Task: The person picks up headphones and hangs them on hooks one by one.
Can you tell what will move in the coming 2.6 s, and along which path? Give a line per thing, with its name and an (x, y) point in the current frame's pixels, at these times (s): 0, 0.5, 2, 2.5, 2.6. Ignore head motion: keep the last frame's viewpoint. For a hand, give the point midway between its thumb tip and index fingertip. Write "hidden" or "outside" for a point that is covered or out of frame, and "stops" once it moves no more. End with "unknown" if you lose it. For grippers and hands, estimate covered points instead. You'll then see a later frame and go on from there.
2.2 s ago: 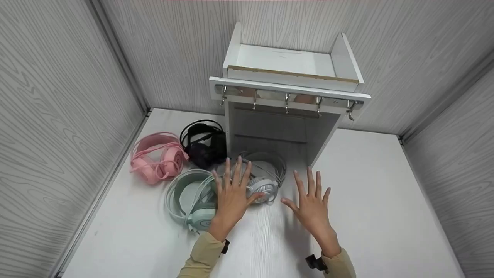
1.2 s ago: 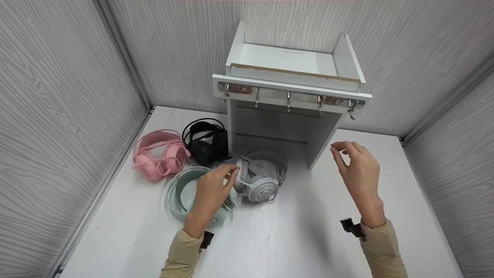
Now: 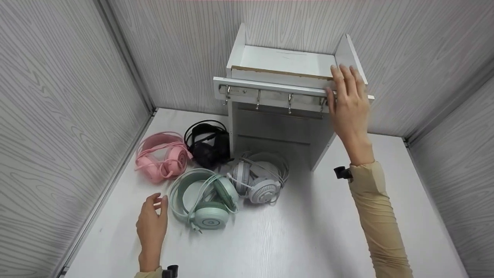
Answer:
left hand: (160, 192) (169, 197) (170, 193) (165, 187) (165, 187)

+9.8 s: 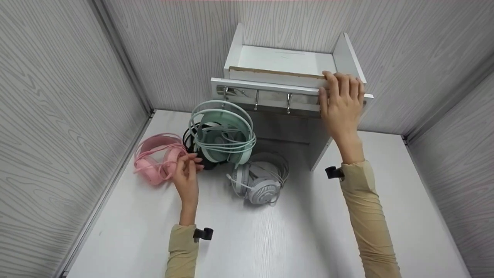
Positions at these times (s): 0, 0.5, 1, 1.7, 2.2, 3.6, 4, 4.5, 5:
white headphones: (259, 179) (259, 179) (259, 179) (259, 179) (262, 179) (278, 185) (284, 184) (284, 183) (279, 181)
left hand: (191, 154) (215, 170) (229, 167) (234, 165) (235, 165) (252, 178) (259, 181) (258, 183) (250, 184)

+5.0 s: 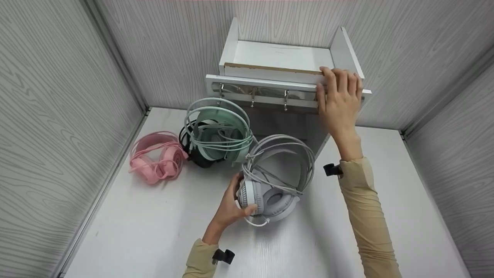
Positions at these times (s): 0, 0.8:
white headphones: (276, 179) (258, 159)
left hand: (247, 182) (230, 171)

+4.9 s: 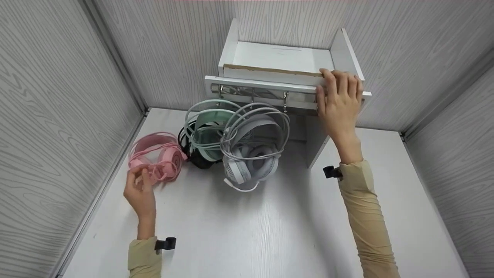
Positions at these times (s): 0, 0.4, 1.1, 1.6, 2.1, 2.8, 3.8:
pink headphones: (157, 158) (157, 158) (157, 157) (156, 157) (156, 157) (151, 159) (138, 158)
left hand: (144, 163) (125, 155) (134, 158) (139, 156) (141, 159) (136, 161) (122, 170)

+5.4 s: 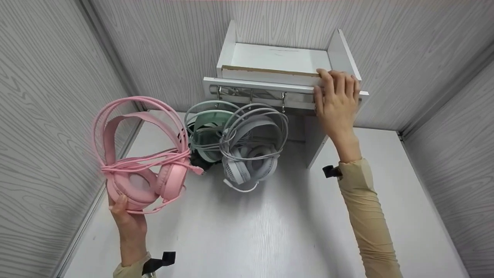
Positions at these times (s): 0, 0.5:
pink headphones: (143, 155) (172, 158)
left hand: (116, 176) (139, 177)

